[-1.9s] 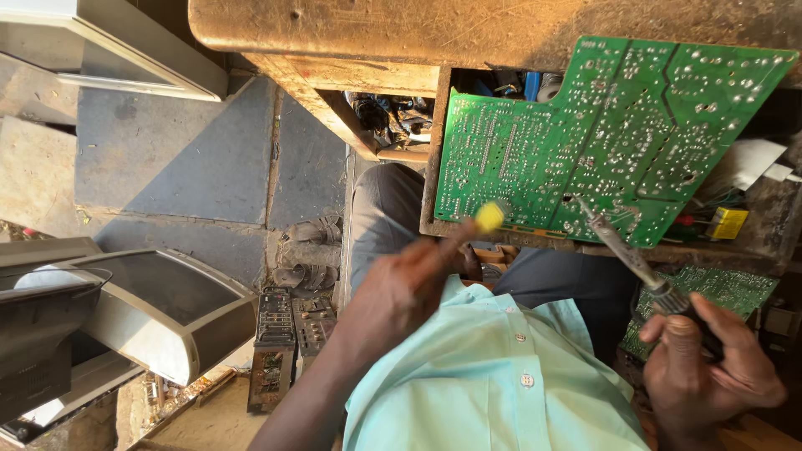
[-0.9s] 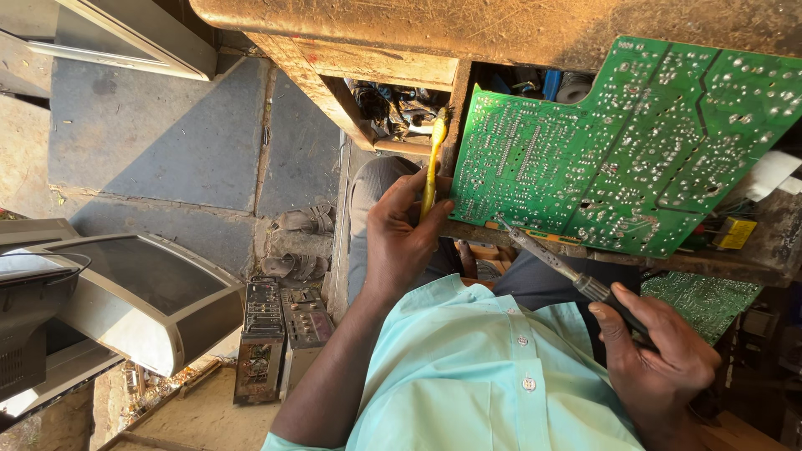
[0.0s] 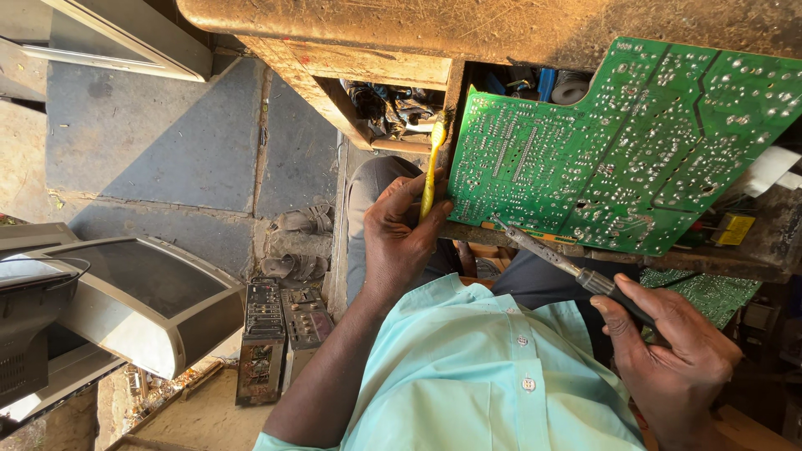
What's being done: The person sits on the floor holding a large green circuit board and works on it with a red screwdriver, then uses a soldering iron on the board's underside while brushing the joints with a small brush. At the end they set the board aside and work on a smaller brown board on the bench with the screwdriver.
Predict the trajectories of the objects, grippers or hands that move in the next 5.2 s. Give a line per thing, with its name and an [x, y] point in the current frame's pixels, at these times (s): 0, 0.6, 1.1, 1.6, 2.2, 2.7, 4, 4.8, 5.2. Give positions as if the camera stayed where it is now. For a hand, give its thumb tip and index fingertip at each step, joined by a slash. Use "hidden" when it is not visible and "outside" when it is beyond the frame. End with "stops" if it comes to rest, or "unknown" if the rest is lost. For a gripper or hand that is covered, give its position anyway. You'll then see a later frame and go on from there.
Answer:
yellow toothbrush: [431, 170] [430, 175] [437, 189] [461, 225] [460, 228] [426, 196] [409, 115] [411, 160] [416, 166]
soldering iron: [586, 278] [586, 275] [586, 272] [586, 269] [686, 293] hidden [756, 186] [706, 291] [601, 292]
left hand: [447, 205]/[444, 173] [446, 207]/[439, 175] [441, 216]/[432, 177] [439, 265]/[461, 219] [439, 275]/[466, 222] [447, 237]/[438, 189] [447, 165]/[424, 139] [438, 199]/[424, 167] [436, 208]/[428, 172]
right hand: [601, 302]/[623, 275] [594, 296]/[616, 273] [602, 292]/[620, 269] [599, 288]/[618, 266] [705, 318]/[712, 302] outside/[773, 342] [665, 209]/[707, 217] [715, 329]/[744, 313] [629, 316]/[640, 301]

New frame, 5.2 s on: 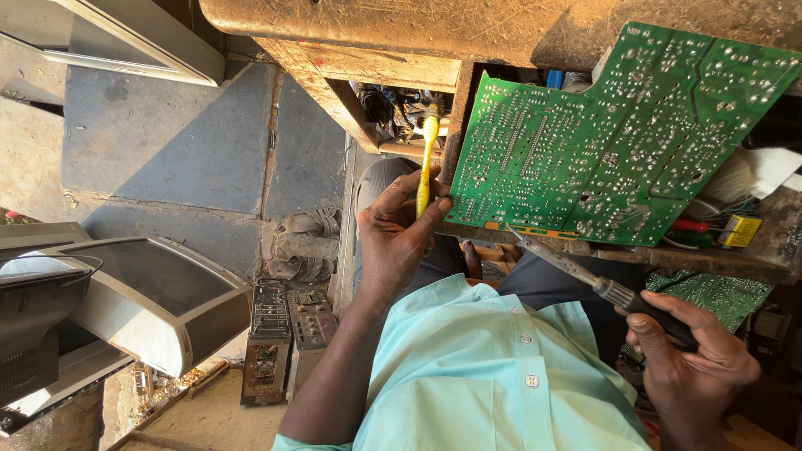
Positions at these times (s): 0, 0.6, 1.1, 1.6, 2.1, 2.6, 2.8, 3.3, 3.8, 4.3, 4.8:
yellow toothbrush: [426, 163] [433, 166] [435, 165] [432, 164] [426, 163] [428, 164] [435, 179] [467, 221] [473, 253] [479, 281] [423, 181]
soldering iron: [606, 289] [594, 285] [590, 281] [586, 277] [580, 275] [589, 276] [586, 276] [582, 274] [693, 297] [639, 288] [591, 280]
left hand: [445, 204]/[437, 169] [448, 205]/[446, 175] [448, 203]/[447, 177] [445, 202]/[445, 175] [441, 198]/[440, 174] [448, 199]/[440, 170] [442, 207]/[430, 170] [443, 265]/[466, 213] [447, 289]/[469, 236] [462, 308]/[491, 266] [444, 217]/[417, 159]
right hand: [635, 313]/[646, 298] [617, 304]/[635, 293] [613, 301]/[637, 282] [603, 298]/[630, 281] [591, 294]/[619, 277] [610, 296]/[628, 274] [605, 299]/[624, 277] [601, 294]/[618, 272] [717, 325]/[719, 314] [665, 309]/[672, 296] [615, 300]/[625, 285]

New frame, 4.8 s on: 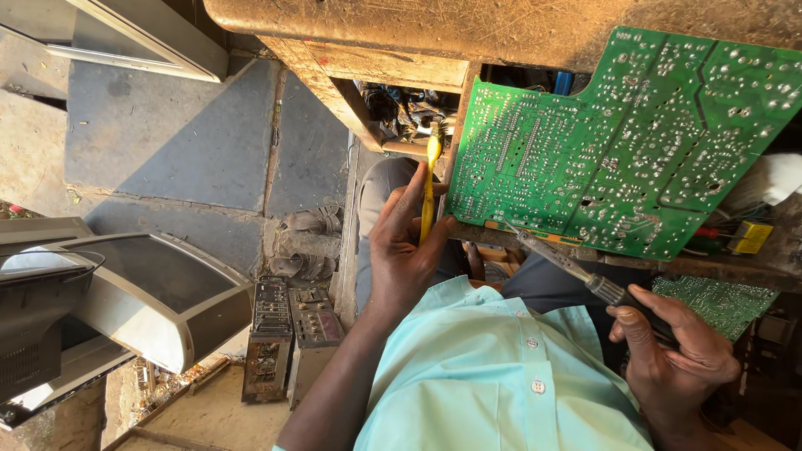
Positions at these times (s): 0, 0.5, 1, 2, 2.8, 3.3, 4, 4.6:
yellow toothbrush: [429, 184] [428, 182] [430, 181] [466, 215] [469, 236] [431, 197] [438, 171] [443, 167]
soldering iron: [598, 286] [594, 278] [590, 273] [591, 272] [659, 286] [645, 299] [627, 310] [617, 315]
left hand: [450, 221]/[424, 162] [446, 219]/[423, 160] [446, 217]/[424, 161] [464, 250]/[463, 206] [455, 280]/[468, 233] [446, 229]/[428, 180] [453, 205]/[438, 156] [458, 204]/[447, 157]
right hand: [622, 306]/[632, 291] [616, 297]/[624, 283] [609, 293]/[627, 274] [611, 291]/[628, 271] [684, 315]/[683, 306] [673, 314]/[677, 309] [650, 336]/[666, 325] [628, 343]/[663, 328]

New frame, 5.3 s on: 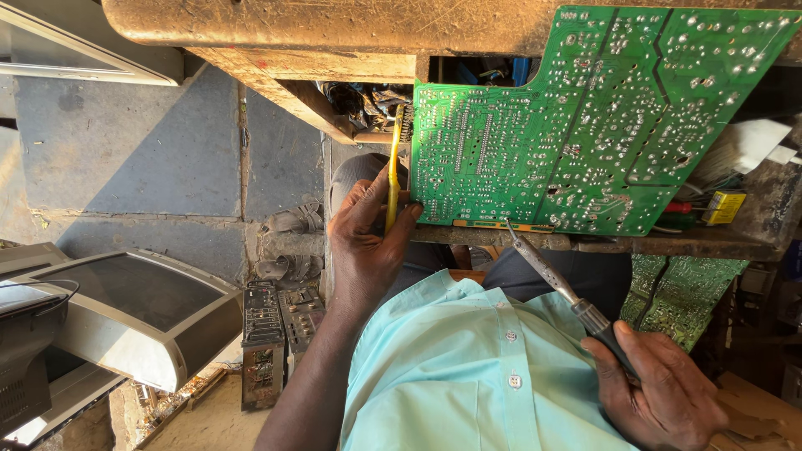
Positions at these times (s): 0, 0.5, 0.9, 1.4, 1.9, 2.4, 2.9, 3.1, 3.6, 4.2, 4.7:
large green circuit board: [578, 140] [577, 142] [579, 142] [582, 144] [567, 151] [566, 152] [571, 149] [575, 145] stops
soldering iron: [583, 309] [578, 309] [575, 307] [593, 291] outside outside outside outside [610, 301] [596, 294] [592, 293]
right hand: [589, 340]/[624, 321] [586, 342]/[618, 324] [585, 344]/[615, 321] [618, 318]/[631, 297] outside outside outside outside [634, 326]/[647, 310] [617, 316]/[629, 301] [613, 316]/[629, 300]

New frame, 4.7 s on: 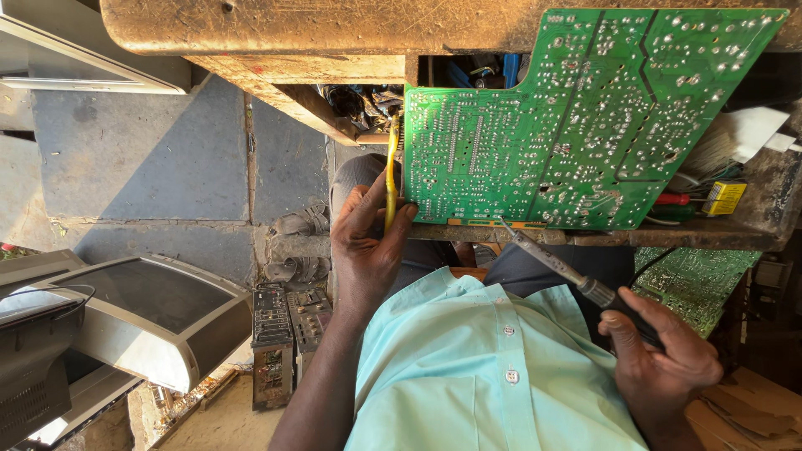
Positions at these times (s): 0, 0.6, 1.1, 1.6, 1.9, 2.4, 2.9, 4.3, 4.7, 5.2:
yellow toothbrush: [390, 172] [389, 172] [389, 170] [385, 192] [403, 232] [475, 238] [476, 267] [385, 190] stops
soldering iron: [589, 287] [588, 287] [588, 287] [588, 286] [587, 286] [586, 284] [668, 302] [566, 279] [565, 276] [565, 271]
left hand: [411, 213]/[395, 165] [412, 211]/[397, 166] [413, 212]/[395, 165] [396, 214]/[377, 175] [409, 249]/[393, 210] [447, 276]/[479, 226] [445, 291]/[491, 253] [415, 227]/[394, 184] stops
right hand: [610, 310]/[625, 294] [613, 315]/[635, 291] [606, 312]/[624, 288] [608, 308]/[626, 283] [605, 307]/[622, 284] [603, 307]/[619, 285] [697, 330]/[705, 315] [589, 299]/[595, 278] [586, 296]/[593, 275] [583, 290]/[594, 265]

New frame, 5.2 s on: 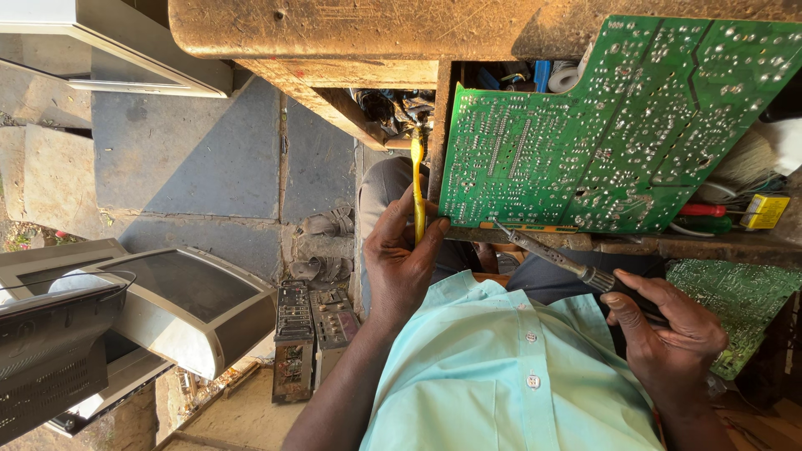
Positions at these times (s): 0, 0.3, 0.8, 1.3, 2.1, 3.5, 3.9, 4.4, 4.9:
yellow toothbrush: [417, 188] [437, 220] [479, 282] [482, 303] [416, 199] [461, 242] [469, 285] [410, 209] [415, 205]
soldering iron: [591, 277] [590, 275] [678, 287] [624, 282] [592, 277] [659, 278] [620, 281] [593, 278] [588, 271]
left hand: [442, 225]/[424, 180] [446, 239]/[427, 195] [467, 318]/[481, 266] [465, 334]/[486, 298] [436, 230]/[416, 184] [443, 284]/[461, 232] [460, 322]/[477, 272] [429, 238]/[411, 189] [434, 236]/[417, 189]
right hand: [609, 297]/[621, 272] [607, 294]/[618, 269] [695, 307]/[694, 293] [650, 301]/[654, 292] [613, 296]/[621, 275] [684, 300]/[687, 290] [652, 300]/[655, 288] [617, 295]/[623, 276] [609, 290]/[617, 269]

